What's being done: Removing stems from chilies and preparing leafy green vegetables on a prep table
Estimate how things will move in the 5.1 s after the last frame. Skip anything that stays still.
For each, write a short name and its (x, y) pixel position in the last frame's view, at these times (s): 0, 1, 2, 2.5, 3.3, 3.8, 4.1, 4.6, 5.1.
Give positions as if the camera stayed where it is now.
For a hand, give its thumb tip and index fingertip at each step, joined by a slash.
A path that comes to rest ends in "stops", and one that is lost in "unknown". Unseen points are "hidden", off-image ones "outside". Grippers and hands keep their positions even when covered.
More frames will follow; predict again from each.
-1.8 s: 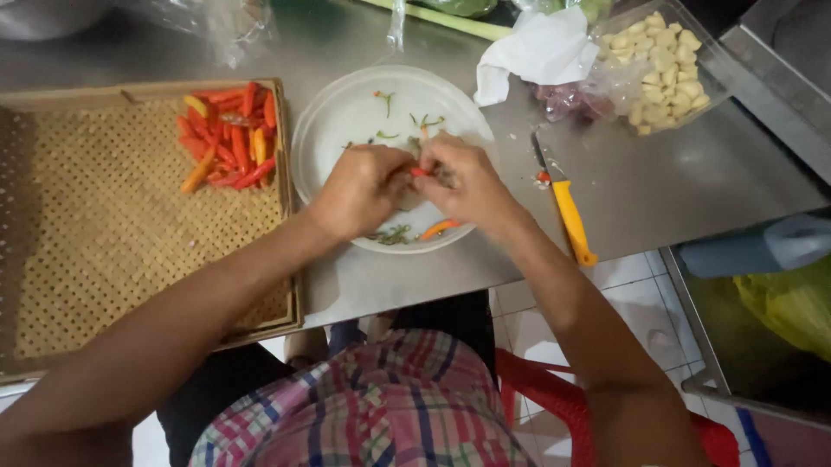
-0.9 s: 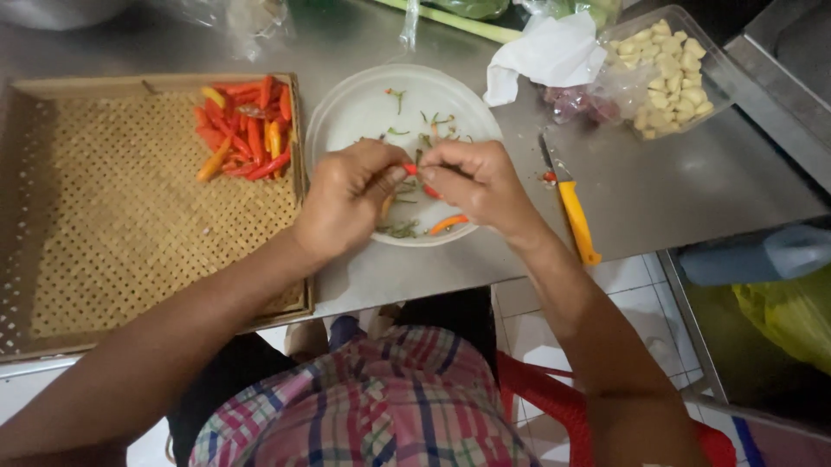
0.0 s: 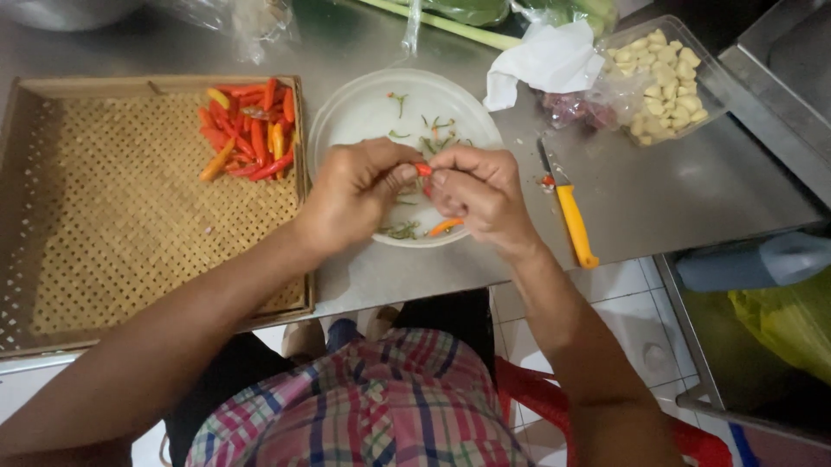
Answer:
red chili: (421, 170) (387, 212) (384, 224) (389, 232) (380, 222) (283, 210) (227, 203) stops
red-orange chili: hidden hidden hidden hidden hidden (422, 224) (384, 198) (391, 184) (399, 197)
left hand: (420, 171)/(430, 167) (371, 232)/(374, 236) (368, 241)/(368, 238) (383, 230)/(386, 224) (392, 214)/(391, 197) (263, 165)/(250, 142) (401, 198)/(392, 193) (393, 193)/(395, 180) (402, 193)/(411, 193)
right hand: (436, 177)/(425, 178) (389, 230)/(386, 233) (389, 228)/(383, 230) (396, 227)/(393, 229) (397, 201)/(391, 196) (430, 225)/(422, 222) (397, 210)/(390, 201) (408, 160)/(386, 156) (411, 176)/(402, 191)

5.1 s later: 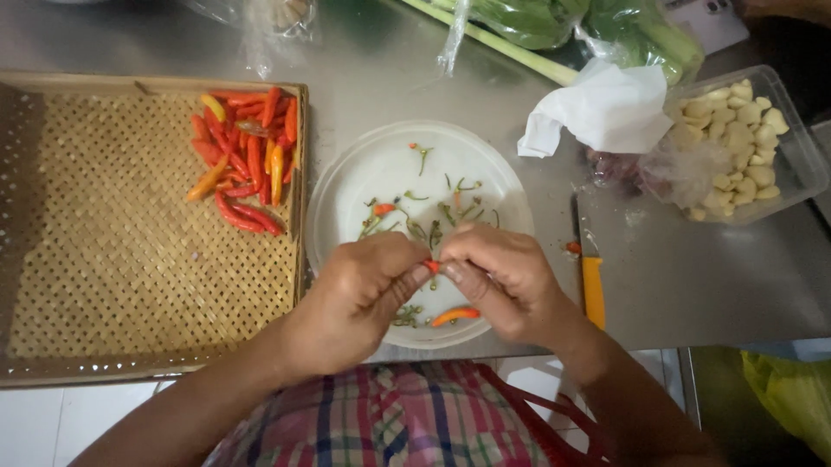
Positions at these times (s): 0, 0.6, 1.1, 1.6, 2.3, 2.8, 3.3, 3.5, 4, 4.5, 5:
red-orange chili: (430, 266) (432, 262) (437, 279) (437, 274) (439, 284) (424, 280) (435, 281) (431, 281) (433, 265) (400, 238) hidden
orange chili: (454, 315) (454, 315) (454, 315) (454, 315) (454, 315) (454, 315) (454, 315) (454, 315) (454, 315) (454, 315) (452, 296)
left hand: (434, 272)/(444, 269) (434, 276)/(436, 268) (440, 296)/(423, 288) (436, 283)/(443, 274) (440, 289)/(439, 289) (441, 289)/(444, 285) (436, 282)/(438, 287) (443, 286)/(448, 285) (432, 258)/(429, 260) (400, 229)/(396, 264) (350, 215)/(353, 198)
right hand: (449, 264)/(435, 276) (456, 271)/(442, 259) (444, 276)/(440, 291) (461, 270)/(464, 273) (446, 281)/(451, 294) (459, 263)/(450, 263) (445, 272)/(445, 289) (448, 273)/(447, 288) (463, 265)/(462, 282) (465, 270)/(467, 274) (474, 272)/(479, 283)

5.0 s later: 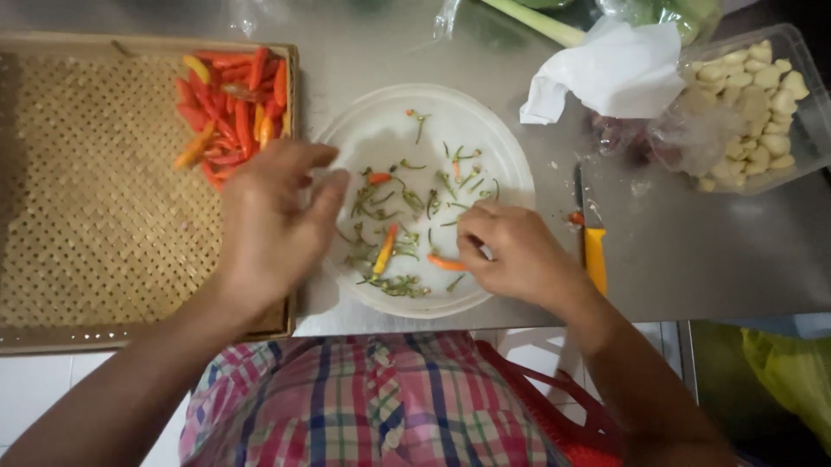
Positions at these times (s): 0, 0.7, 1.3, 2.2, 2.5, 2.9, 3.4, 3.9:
orange chili: (447, 263) (451, 209) (453, 224) (453, 227) (447, 234) (431, 219) (439, 227) (422, 243)
left hand: (337, 175)/(340, 157) (428, 217)/(431, 206) (423, 232)/(438, 221) (429, 232)/(432, 227) (424, 241)/(425, 246) (425, 225)/(436, 220) (429, 228)/(439, 232) (425, 250)/(440, 242)
right hand: (470, 239)/(475, 251) (470, 215)/(448, 213) (452, 228)/(437, 234) (453, 230)/(433, 229) (445, 231)/(445, 251) (463, 212)/(446, 221) (441, 229)/(427, 239) (507, 193)/(497, 191)

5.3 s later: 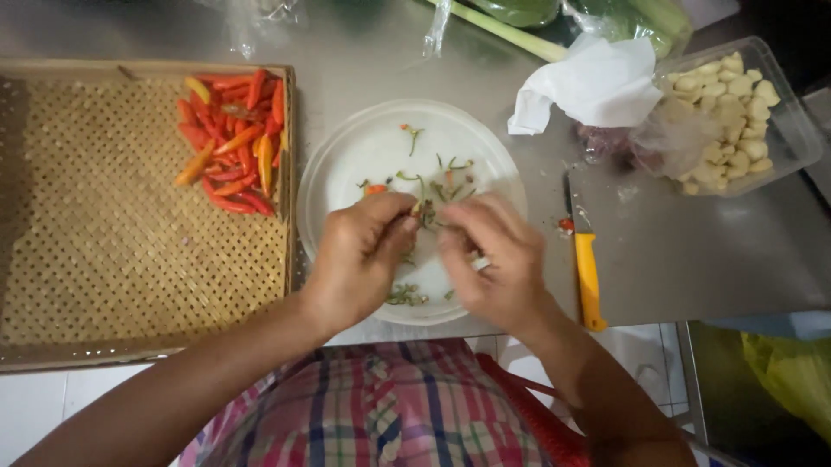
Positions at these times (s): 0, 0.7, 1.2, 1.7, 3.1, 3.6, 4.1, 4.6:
deep red chili: (413, 214) (418, 233) (427, 244) hidden hidden hidden hidden hidden
yellow-orange chili: hidden hidden hidden (378, 255) (428, 254) (374, 210) hidden hidden
left hand: (413, 222)/(424, 216) (421, 239)/(428, 226) (431, 252)/(429, 250) (263, 122)/(237, 137) (427, 240)/(431, 245) (369, 228)/(379, 212) (292, 203)/(282, 115) (303, 186)/(288, 101)
right hand: (443, 226)/(435, 213) (438, 238)/(420, 234) (446, 245)/(442, 261) (386, 240)/(396, 255) (443, 251)/(434, 265) (446, 234)/(443, 218) (410, 240)/(413, 224) (410, 184)/(426, 186)

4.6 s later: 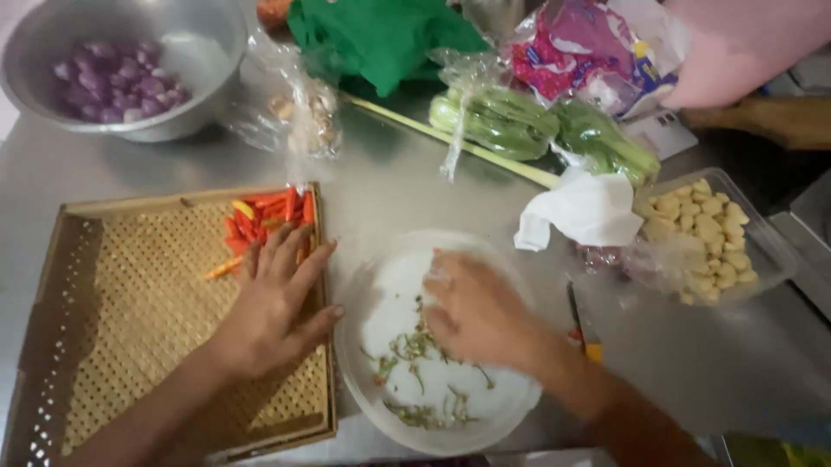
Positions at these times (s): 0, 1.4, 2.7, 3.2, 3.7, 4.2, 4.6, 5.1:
green fabric bag: (377, 39) (391, 64) (361, 68) (293, 13) (301, 26) (307, 51) stops
bok choy in clear plastic bag: (493, 121) (493, 121) (493, 121) (493, 121) (493, 121) (481, 133) (524, 76) (407, 324)
left hand: (338, 311)/(331, 241) (340, 108)/(367, 47) (334, 58)/(325, 72) (377, 66)/(367, 51) (353, 61)/(334, 59) (377, 71)/(355, 41) (393, 142)/(380, 89) (359, 257)/(365, 273)
right hand: (430, 307)/(443, 307) (482, 54)/(474, 45) (370, 10)/(353, 82) (326, 24)/(326, 12) (463, 32)/(484, 0) (488, 160)/(476, 91) (514, 101)/(539, 43) (450, 382)/(475, 261)

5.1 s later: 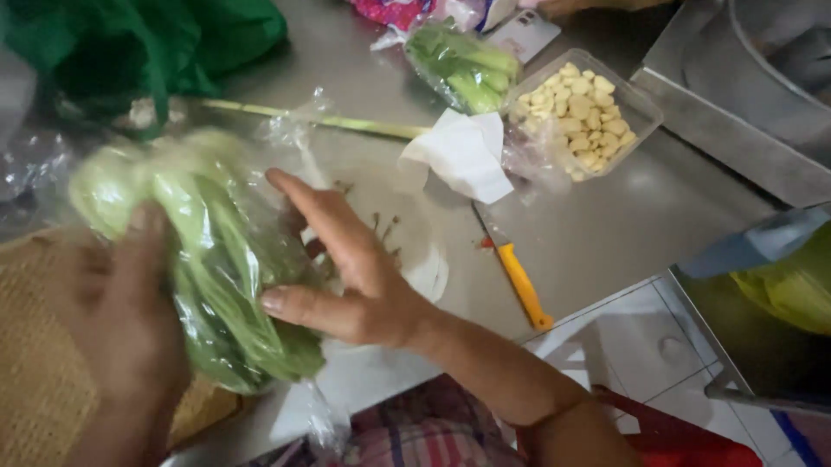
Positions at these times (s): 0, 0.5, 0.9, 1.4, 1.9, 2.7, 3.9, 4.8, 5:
bok choy in clear plastic bag: (208, 253) (208, 359) (122, 427) (118, 422) (72, 432) outside outside outside outside
left hand: (150, 207)/(166, 222) (141, 284)/(169, 281) (127, 349)/(120, 348) (90, 347)/(83, 361) (35, 341)/(1, 342) (44, 429)/(40, 399) unknown
right hand: (273, 296)/(275, 176) (269, 397)/(224, 307) outside/(129, 377) outside/(143, 459) (130, 458)/(99, 393) (150, 456)/(175, 436) outside outside outside/(229, 436)

